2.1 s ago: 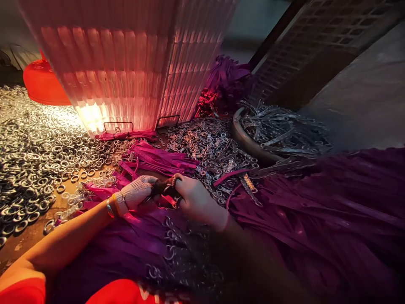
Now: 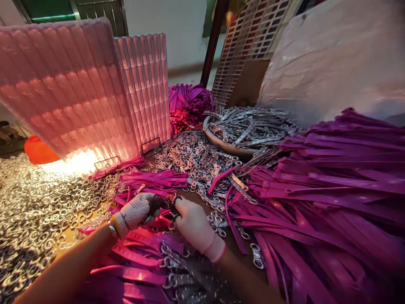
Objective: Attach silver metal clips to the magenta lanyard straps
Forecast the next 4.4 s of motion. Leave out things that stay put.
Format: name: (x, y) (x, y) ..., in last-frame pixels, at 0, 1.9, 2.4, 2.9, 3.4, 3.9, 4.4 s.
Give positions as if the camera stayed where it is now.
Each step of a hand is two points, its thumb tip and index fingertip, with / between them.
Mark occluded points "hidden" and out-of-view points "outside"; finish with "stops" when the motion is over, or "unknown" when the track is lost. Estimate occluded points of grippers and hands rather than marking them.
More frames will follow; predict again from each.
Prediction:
silver metal clip: (171, 207) (182, 209) hidden hidden hidden hidden hidden
silver metal clip: hidden hidden (175, 213) (159, 229) (170, 222) (179, 222) (177, 215)
magenta lanyard strap: hidden hidden hidden hidden hidden (166, 179) (156, 198)
left hand: (163, 201)/(160, 210) (146, 211)/(151, 210) (155, 218)/(153, 226) (161, 234)/(156, 238) (164, 228)/(164, 231) (168, 187)/(170, 184) (152, 210)/(161, 208)
right hand: (181, 214)/(172, 211) (232, 180)/(229, 185) (187, 217)/(172, 206) (170, 230)/(166, 232) (182, 243)/(176, 240) (184, 236)/(172, 229) (182, 223)/(173, 220)

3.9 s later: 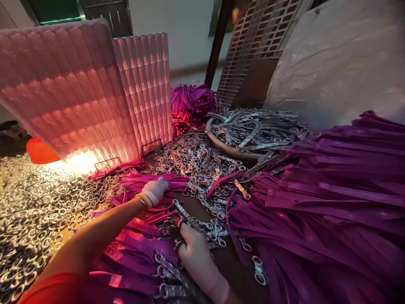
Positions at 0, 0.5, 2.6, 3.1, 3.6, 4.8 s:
curled magenta strap: (221, 180) (221, 180) (223, 181) (207, 179) (192, 177) (192, 177)
silver metal clip: (176, 228) (174, 221) (177, 217) hidden hidden hidden
magenta lanyard strap: (166, 182) (153, 202) (160, 220) hidden hidden hidden
silver metal clip: hidden hidden hidden hidden (218, 199) (175, 234)
left hand: (167, 190)/(170, 187) (149, 214)/(159, 213) (146, 218)/(150, 211) (147, 219)/(150, 223) (148, 241)/(147, 224) (164, 223)/(169, 225)
right hand: (181, 243)/(169, 234) (179, 230)/(170, 225) (240, 186)/(238, 187) unknown

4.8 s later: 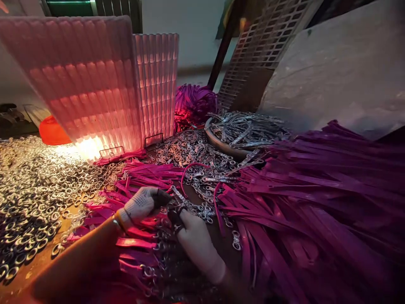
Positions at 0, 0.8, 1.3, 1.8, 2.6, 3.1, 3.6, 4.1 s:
silver metal clip: (173, 207) (180, 208) (185, 199) (158, 198) (157, 201) (159, 206) (155, 206) (183, 207)
magenta lanyard strap: hidden (162, 174) (166, 174) (141, 182) (141, 189) (142, 193) (144, 187) (149, 199)
left hand: (165, 198)/(168, 201) (163, 187)/(165, 181) (166, 178)/(167, 177) (149, 193)/(148, 198) (152, 205)/(152, 211) (151, 208)/(151, 215) (151, 207)/(153, 212) (118, 191)/(124, 185)
right hand: (176, 221)/(171, 224) (188, 213)/(182, 213) (195, 204)/(187, 201) (168, 206)/(161, 204) (168, 210)/(160, 208) (169, 213)/(163, 212) (158, 213)/(159, 211) (193, 196)/(189, 195)

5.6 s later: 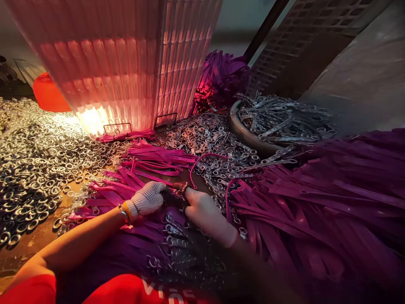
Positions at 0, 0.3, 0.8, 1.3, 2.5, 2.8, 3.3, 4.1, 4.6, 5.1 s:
silver metal clip: (179, 191) (176, 192) (182, 197) (173, 196) (192, 187) (168, 183) (166, 184) (165, 184) (164, 187) (186, 191)
magenta lanyard strap: hidden hidden hidden hidden hidden (164, 185) (154, 176) (154, 175) (152, 176) (164, 192)
left hand: (164, 199)/(170, 202) (164, 199)/(167, 202) (155, 197)/(162, 194) (160, 198)/(160, 197) unknown
right hand: (192, 205)/(178, 197) (186, 205)/(181, 205) (190, 203)/(178, 198) (171, 204)/(161, 195) (194, 193)/(183, 185) (175, 191)/(167, 188) (174, 193)/(168, 191) (170, 195)/(165, 190) (170, 197)/(166, 193) (209, 180)/(206, 179)

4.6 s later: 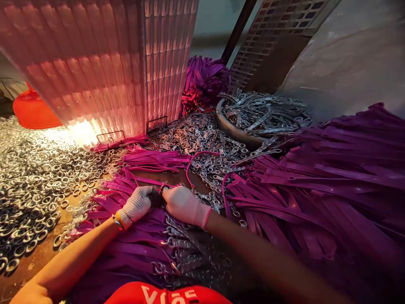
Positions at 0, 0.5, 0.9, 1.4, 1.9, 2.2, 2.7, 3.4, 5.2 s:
long arched magenta strap: (224, 187) (222, 186) (221, 185) (223, 178) stops
silver metal clip: (163, 191) (184, 192) (184, 192) hidden hidden hidden hidden hidden hidden
magenta lanyard strap: (149, 182) (162, 195) (162, 195) hidden hidden hidden hidden hidden hidden
silver metal clip: hidden hidden (225, 167) (163, 188) (163, 193) (160, 194) (172, 190) (177, 194) (186, 189)
magenta lanyard strap: hidden hidden hidden hidden hidden hidden hidden (162, 157) (148, 190)
left hand: (156, 199)/(158, 202) (148, 182)/(154, 181) (156, 191)/(158, 189) (161, 196)/(158, 194) (159, 192)/(155, 182) (163, 195)/(163, 187) (174, 188)/(171, 182) (166, 164)/(165, 162) (128, 185)/(125, 181)
right hand: (169, 200)/(165, 197) (205, 179)/(202, 178) (229, 170)/(223, 169) (158, 194)/(153, 185) (169, 197)/(157, 184) (170, 201)/(156, 193) (175, 202)/(172, 200) (185, 203)/(179, 202) (186, 207)/(189, 206)

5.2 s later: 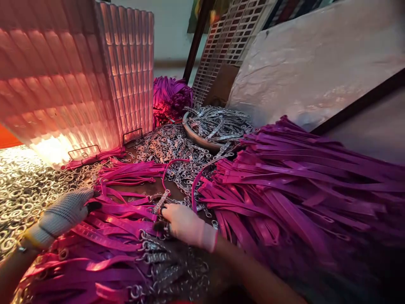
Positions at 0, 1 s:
left hand: (101, 205)/(99, 201) (128, 210)/(126, 197)
right hand: (163, 220)/(166, 217) (132, 220)/(121, 210)

